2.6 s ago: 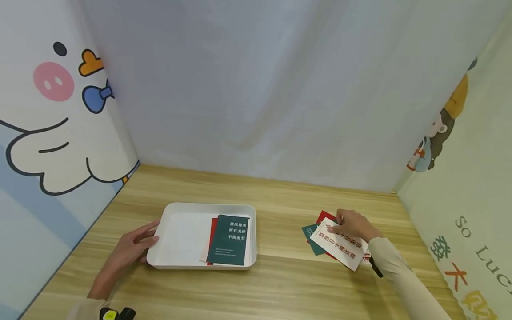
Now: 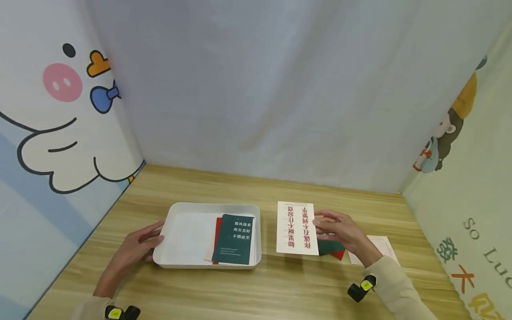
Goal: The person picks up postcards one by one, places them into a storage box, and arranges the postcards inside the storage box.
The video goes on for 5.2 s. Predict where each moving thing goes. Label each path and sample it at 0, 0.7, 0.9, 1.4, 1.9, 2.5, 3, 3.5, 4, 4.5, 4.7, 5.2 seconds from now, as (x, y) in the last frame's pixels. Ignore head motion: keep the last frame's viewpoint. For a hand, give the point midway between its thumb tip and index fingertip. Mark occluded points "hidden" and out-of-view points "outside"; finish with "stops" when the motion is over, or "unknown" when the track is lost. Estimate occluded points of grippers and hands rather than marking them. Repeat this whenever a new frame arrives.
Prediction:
cream postcard with two columns of red text: (297, 228) (254, 235) (245, 236) (238, 234) (231, 239) stops
green postcard with large white characters: (329, 246) (329, 246) (329, 246) (329, 246) (329, 246) (329, 246) (329, 246) (330, 238) (330, 238) (335, 237) (338, 239) (342, 244)
right hand: (306, 214) (270, 219) (261, 219) (253, 219) (256, 220) (270, 219) (286, 228) (314, 226) (316, 235) (318, 231) (320, 229) (326, 227)

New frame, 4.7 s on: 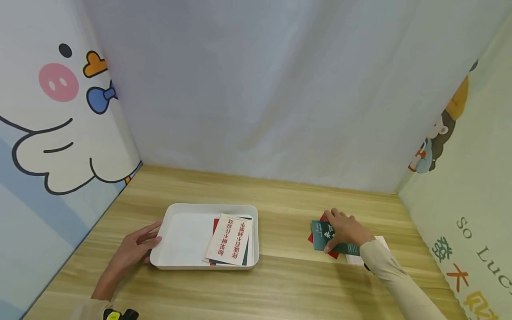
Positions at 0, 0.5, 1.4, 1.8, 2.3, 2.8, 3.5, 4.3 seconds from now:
green postcard with large white characters: (335, 237) (339, 242) (326, 251) (323, 252) (319, 243) (301, 238) (278, 232) (242, 230)
right hand: (317, 230) (323, 227) (324, 232) (324, 232) (321, 225) (307, 223) (286, 220) (254, 218)

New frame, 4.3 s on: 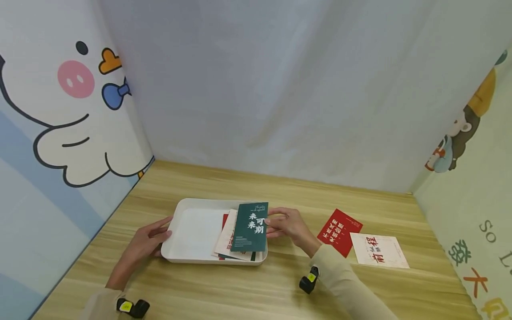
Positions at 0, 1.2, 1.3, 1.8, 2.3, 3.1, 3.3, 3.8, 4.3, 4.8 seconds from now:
green postcard with large white characters: (250, 227) (239, 233) stops
red postcard with white characters: (340, 232) (340, 232) (340, 232) (340, 232) (336, 234) (336, 233) (338, 233) (346, 233) (353, 238) (350, 236)
right hand: (262, 215) (274, 220) (278, 220) (306, 225) (326, 232) (325, 231) (325, 231) (328, 225) (337, 224) (342, 220)

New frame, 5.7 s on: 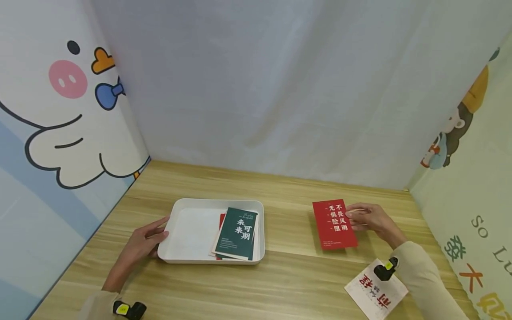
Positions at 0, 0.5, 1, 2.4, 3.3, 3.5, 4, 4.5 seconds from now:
red postcard with white characters: (334, 224) (328, 223) (320, 218) (250, 222) (244, 234) (240, 235) stops
right hand: (337, 210) (332, 209) (326, 206) (264, 208) (256, 212) (259, 211) (274, 225) (327, 247)

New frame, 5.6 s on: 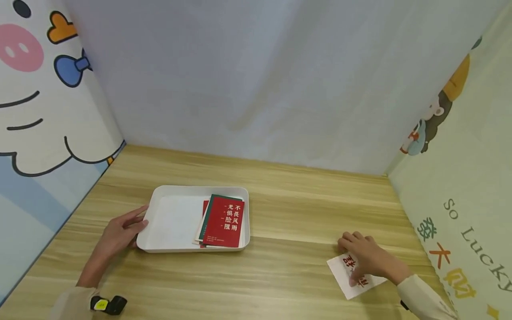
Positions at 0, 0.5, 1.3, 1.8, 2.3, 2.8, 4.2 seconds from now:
white postcard with large red calligraphy: (358, 271) (362, 270) (356, 284) (347, 274) (330, 247) (280, 226) (224, 224)
right hand: (337, 264) (338, 255) (343, 254) (343, 248) (335, 231) (291, 213) (239, 206)

